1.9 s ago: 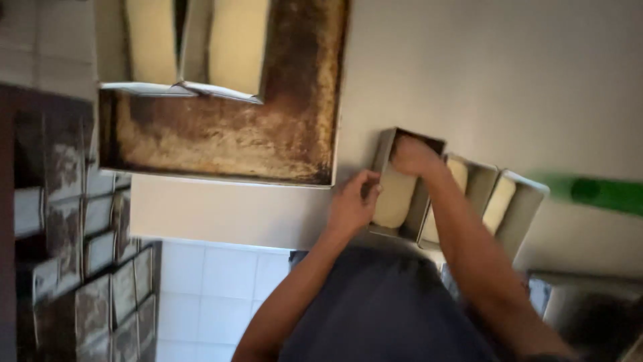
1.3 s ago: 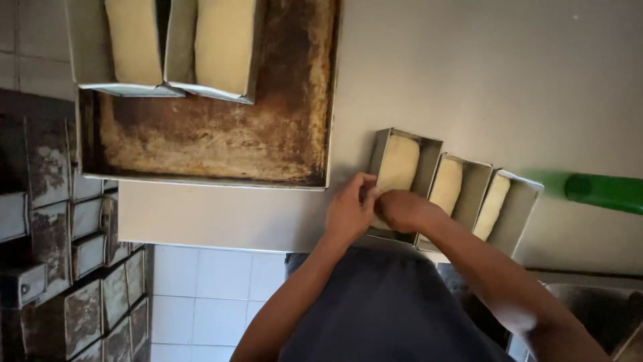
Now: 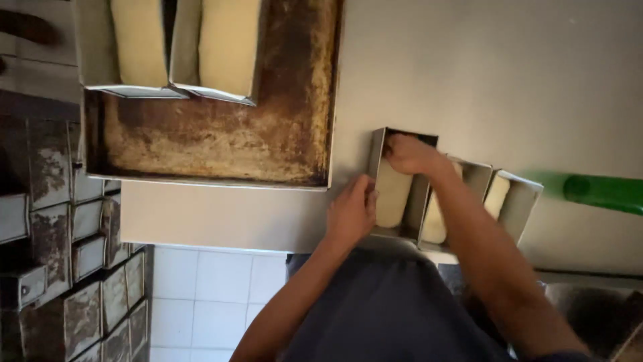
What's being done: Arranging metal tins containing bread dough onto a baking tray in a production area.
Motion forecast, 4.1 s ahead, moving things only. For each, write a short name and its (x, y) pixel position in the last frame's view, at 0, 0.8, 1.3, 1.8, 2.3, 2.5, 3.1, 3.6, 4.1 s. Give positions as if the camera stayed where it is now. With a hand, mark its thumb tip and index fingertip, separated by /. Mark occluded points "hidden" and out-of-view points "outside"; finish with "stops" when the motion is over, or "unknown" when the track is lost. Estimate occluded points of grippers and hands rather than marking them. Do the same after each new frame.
left hand: (377, 194)/(372, 187) (381, 192)/(376, 182) (382, 200)/(379, 190) (380, 202)/(375, 194) (382, 203)/(376, 196) (383, 205)/(377, 197) (385, 206)/(378, 197) (387, 213)/(377, 192) (443, 257)/(451, 218)
right hand: (395, 157)/(398, 155) (399, 226)/(401, 223) (384, 197)/(382, 192) (388, 168)/(387, 166) (401, 173)/(401, 144) (397, 169)/(393, 153) (396, 179)/(399, 163) (425, 176)/(417, 157) (441, 186)/(433, 172)

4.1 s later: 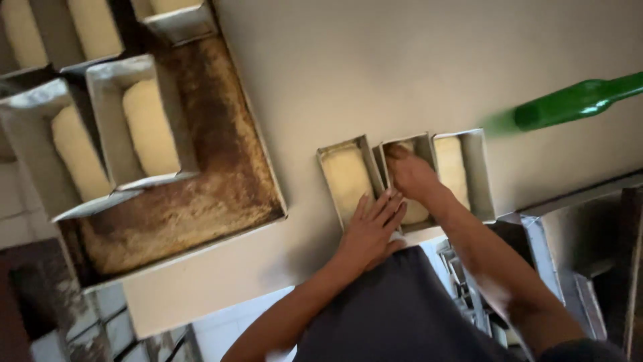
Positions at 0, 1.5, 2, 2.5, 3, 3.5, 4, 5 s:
dark metal loaf tin with dough: (350, 186) (350, 186) (350, 186) (366, 197) (389, 209) (459, 187) (466, 177) (466, 177)
metal loaf tin with dough: (410, 182) (410, 182) (410, 182) (421, 194) (426, 172) (411, 164) (419, 171) (408, 169)
metal loaf tin with dough: (463, 178) (463, 178) (463, 178) (471, 185) (443, 130) (358, 166) (367, 193) (357, 188)
left hand: (403, 245)/(405, 207) (441, 247)/(448, 204) (448, 248)/(454, 204) (388, 197)/(443, 186) (391, 199)/(429, 157) (436, 196)/(367, 159) (444, 221)/(401, 179) (440, 244)/(450, 207)
right hand: (396, 174)/(387, 162) (444, 168)/(437, 150) (443, 164)/(433, 145) (484, 183)/(477, 164) (495, 199)/(490, 182) (446, 179)/(441, 153) (435, 166)/(425, 151) (434, 159)/(425, 148)

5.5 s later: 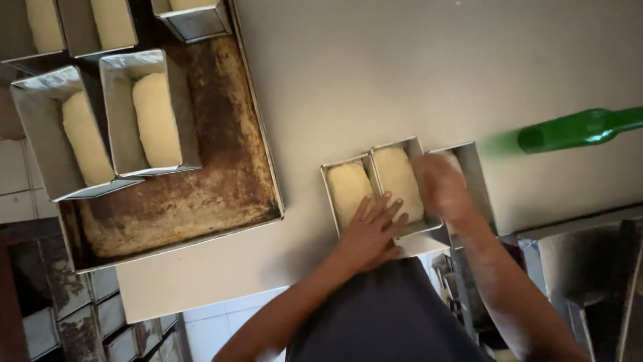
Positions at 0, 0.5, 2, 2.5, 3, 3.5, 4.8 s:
left hand: (401, 253)/(410, 217) (399, 254)/(401, 212) (334, 201)/(328, 179) stops
right hand: (429, 174)/(414, 158) (380, 170)/(370, 154) (346, 188)/(344, 158) (354, 181)/(352, 154) (345, 181)/(347, 179) (351, 223)/(353, 220) (341, 194)/(341, 189)

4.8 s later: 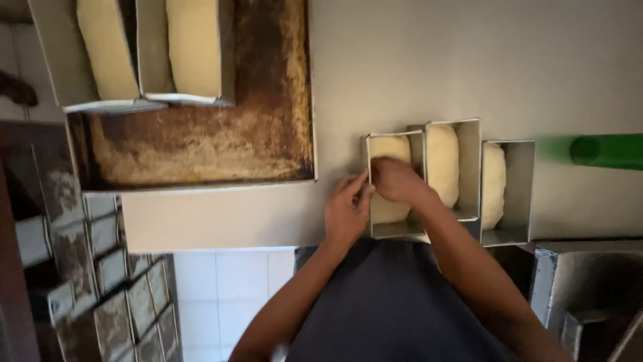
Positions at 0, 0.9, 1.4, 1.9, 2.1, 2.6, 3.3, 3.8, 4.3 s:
dark metal loaf tin with dough: (506, 193) (506, 193) (506, 193) (506, 193) (506, 193) (506, 193) (506, 193) (524, 159) (430, 157)
metal loaf tin with dough: (451, 171) (451, 171) (451, 171) (451, 171) (451, 171) (451, 171) (456, 195) (454, 181) (455, 185)
metal loaf tin with dough: (395, 185) (409, 188) (409, 188) (409, 188) (409, 188) (409, 188) (417, 203) (436, 217) (520, 180)
left hand: (371, 189)/(368, 171) (454, 213)/(443, 163) (450, 230)/(448, 168) (452, 230)/(448, 165) (452, 231)/(447, 164) (503, 234)/(505, 170) (446, 247)/(505, 198) (431, 206)/(484, 171) (481, 194)/(415, 166)
right hand: (374, 188)/(372, 184) (439, 212)/(435, 195) (437, 177)/(440, 177) (429, 171)/(431, 167) (444, 167)/(443, 164) (478, 232)/(477, 220) (489, 229)/(487, 227) (543, 206)/(538, 209) (491, 176)/(492, 177)

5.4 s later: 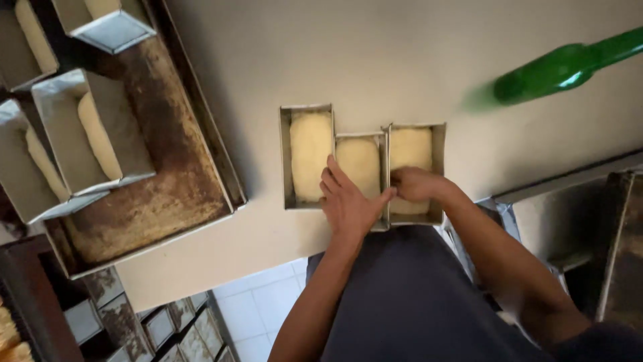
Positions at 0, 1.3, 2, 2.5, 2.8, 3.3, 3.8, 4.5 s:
left hand: (394, 190)/(327, 157) (385, 189)/(320, 152) (345, 184)/(338, 159) (346, 183)/(338, 164) (345, 184)/(337, 167) (343, 183)/(335, 165) (346, 189)/(338, 171) (286, 173)/(284, 161)
right hand: (394, 193)/(396, 188) (410, 176)/(412, 174) (361, 166)/(367, 165) (353, 214)/(356, 211) (353, 163)/(352, 159) (365, 181)/(374, 180) (359, 202)/(361, 198) (314, 150)/(320, 148)

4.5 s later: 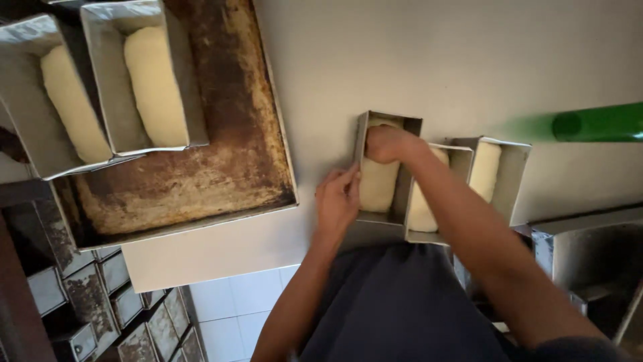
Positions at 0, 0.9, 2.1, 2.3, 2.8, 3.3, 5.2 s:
dark metal loaf tin with dough: (385, 168) (382, 169) (385, 168) (386, 171) (381, 167) (386, 164) (101, 309)
metal loaf tin with dough: (495, 185) (495, 185) (495, 185) (495, 185) (495, 185) (495, 185) (364, 7)
left hand: (355, 175)/(353, 163) (361, 176)/(358, 171) (362, 177)/(360, 169) (363, 179)/(359, 171) (360, 176)/(357, 170) (359, 174)/(355, 167) (142, 251)/(144, 231)
right hand: (371, 151)/(377, 150) (378, 146)/(384, 145) (373, 147)/(376, 145) (376, 146)/(380, 145) (375, 209)/(382, 205) (367, 164)/(371, 163) outside

